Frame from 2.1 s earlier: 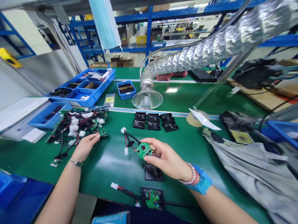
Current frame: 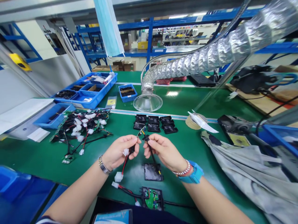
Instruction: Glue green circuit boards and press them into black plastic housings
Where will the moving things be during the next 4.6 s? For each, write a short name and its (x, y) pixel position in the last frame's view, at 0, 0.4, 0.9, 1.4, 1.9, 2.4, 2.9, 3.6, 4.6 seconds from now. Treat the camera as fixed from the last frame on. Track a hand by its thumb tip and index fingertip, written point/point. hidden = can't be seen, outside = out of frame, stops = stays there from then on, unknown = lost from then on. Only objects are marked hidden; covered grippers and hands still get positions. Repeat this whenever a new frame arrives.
green circuit board with wires: (142, 131) (144, 135) (134, 130) (142, 131) (147, 134) (150, 167) (152, 168) (151, 169) (149, 167)
white glue tube: (202, 123) (202, 123) (202, 123) (202, 123) (202, 123) (202, 123) (202, 123) (201, 121) (180, 175)
left hand: (139, 137)/(140, 143) (142, 142)/(141, 141) (142, 137)/(143, 136) (141, 139)/(139, 135) (139, 146)/(137, 134) (137, 165)/(138, 169) (145, 169)/(142, 176) (144, 170)/(139, 177) (142, 168)/(140, 175)
right hand: (147, 140)/(148, 144) (149, 143)/(150, 146) (149, 145)/(148, 134) (156, 139)/(153, 132) (153, 139)/(149, 133) (167, 166)/(163, 168) (166, 170)/(165, 174) (211, 121)/(201, 124) (180, 172)/(170, 167)

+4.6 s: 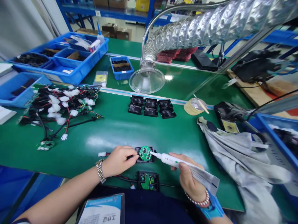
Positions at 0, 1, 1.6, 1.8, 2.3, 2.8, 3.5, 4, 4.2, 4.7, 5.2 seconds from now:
white glue tube: (186, 167) (184, 176) (175, 175) (173, 175) (183, 137) (201, 105) (204, 107) stops
left hand: (137, 154)/(135, 161) (138, 154)/(135, 162) (138, 155)/(135, 162) (138, 155)/(136, 162) (137, 155)/(135, 160) (135, 153)/(134, 155) (135, 151)/(140, 152) (141, 163)/(143, 154) (139, 166)/(142, 154) (137, 163)/(141, 154) (137, 163)/(142, 154)
right hand: (180, 160)/(169, 155) (175, 169)/(165, 160) (167, 171)/(156, 158) (164, 170)/(155, 159) (184, 129)/(180, 137) (204, 104)/(199, 104) (165, 163)/(161, 164) (164, 162)/(159, 164) (163, 160)/(158, 163) (161, 159)/(158, 161) (156, 156)/(160, 167)

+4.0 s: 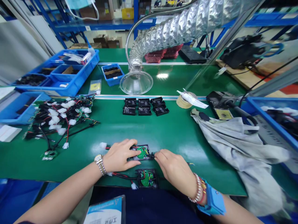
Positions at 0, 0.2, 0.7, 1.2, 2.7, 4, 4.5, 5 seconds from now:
left hand: (138, 161)/(140, 151) (137, 164)/(139, 152) (135, 161)/(139, 152) (135, 161)/(139, 152) (135, 161)/(139, 153) (135, 161)/(140, 152) (126, 152)/(129, 144) (132, 150)/(128, 156)
right hand: (159, 156)/(156, 159) (158, 155)/(155, 158) (156, 154)/(155, 156) (151, 152)/(156, 162) (154, 153)/(153, 158) (146, 160)/(142, 155) stops

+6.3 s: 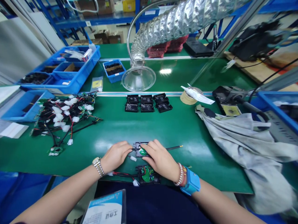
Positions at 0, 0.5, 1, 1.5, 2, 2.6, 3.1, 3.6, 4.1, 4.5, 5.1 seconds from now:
green circuit board with wires: (143, 150) (143, 150) (143, 151) (145, 151) (152, 179) (152, 175) stops
black plastic housing: (143, 149) (143, 150) (143, 150) (145, 151) (153, 179) (152, 175) stops
white glue tube: (198, 95) (198, 95) (198, 95) (198, 95) (198, 95) (198, 95) (198, 95) (198, 95) (198, 95) (198, 95) (210, 93)
black plastic housing: (147, 108) (147, 108) (147, 108) (147, 108) (147, 108) (147, 132) (148, 149) stops
green circuit board with wires: hidden hidden hidden hidden hidden hidden (78, 102) (128, 114) (140, 133) (146, 133) (145, 133)
green circuit board with wires: (56, 151) (56, 151) (56, 151) (56, 151) (56, 151) hidden hidden (76, 152) stops
left hand: (131, 148)/(133, 150) (132, 148)/(133, 150) (132, 153)/(136, 146) (139, 156)/(145, 148) (139, 200)/(150, 172) (85, 126)/(84, 121) (84, 108)/(86, 114) (122, 121)/(121, 120) (136, 133)/(128, 140) (143, 135)/(139, 142) (141, 135)/(138, 143)
right hand: (144, 156)/(140, 146) (144, 156)/(140, 146) (147, 158)/(142, 146) (155, 149)/(152, 152) (168, 175)/(164, 177) (150, 135)/(142, 137) (155, 145)/(148, 141) (135, 124)/(139, 130) (156, 133)/(153, 135) (167, 126)/(168, 122) (217, 91)/(204, 100)

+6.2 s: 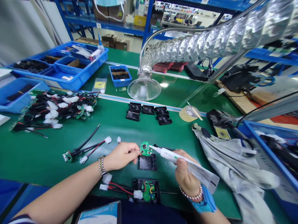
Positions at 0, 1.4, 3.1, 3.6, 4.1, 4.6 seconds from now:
white glue tube: (186, 164) (186, 176) hidden (196, 114) stops
green circuit board with wires: (146, 149) (146, 149) (147, 147) (150, 148) (150, 162) (150, 163)
left hand: (139, 151)/(136, 160) (139, 152)/(136, 161) (139, 151)/(140, 155) (141, 151)/(141, 151) (140, 156)/(142, 157) (143, 172)/(147, 165)
right hand: (180, 156)/(170, 157) (178, 165)/(170, 166) unknown

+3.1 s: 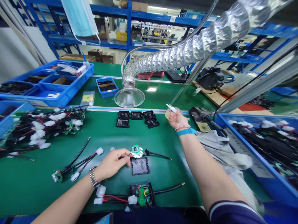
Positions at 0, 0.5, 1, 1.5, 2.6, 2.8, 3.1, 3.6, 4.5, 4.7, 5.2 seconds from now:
green circuit board with wires: (137, 151) (140, 152) (141, 166) (142, 167) (141, 166) (141, 167) (142, 166) (140, 165) stops
left hand: (129, 157)/(132, 160) (131, 157)/(132, 156) (132, 162)/(134, 162) (136, 178)/(140, 170) (136, 176)/(139, 170) (136, 175)/(140, 170) (136, 175)/(139, 170) (136, 175)/(138, 170) (128, 164)/(127, 166) stops

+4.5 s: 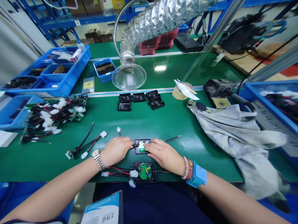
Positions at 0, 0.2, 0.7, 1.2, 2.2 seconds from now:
left hand: (131, 145)/(131, 147) (130, 146)/(130, 149) (131, 144)/(131, 148) (132, 147)/(132, 148) (140, 155)/(148, 146)
right hand: (148, 152)/(143, 149) (146, 152)/(138, 146) (145, 153)/(139, 143) (145, 153)/(139, 143) (155, 146)/(153, 145)

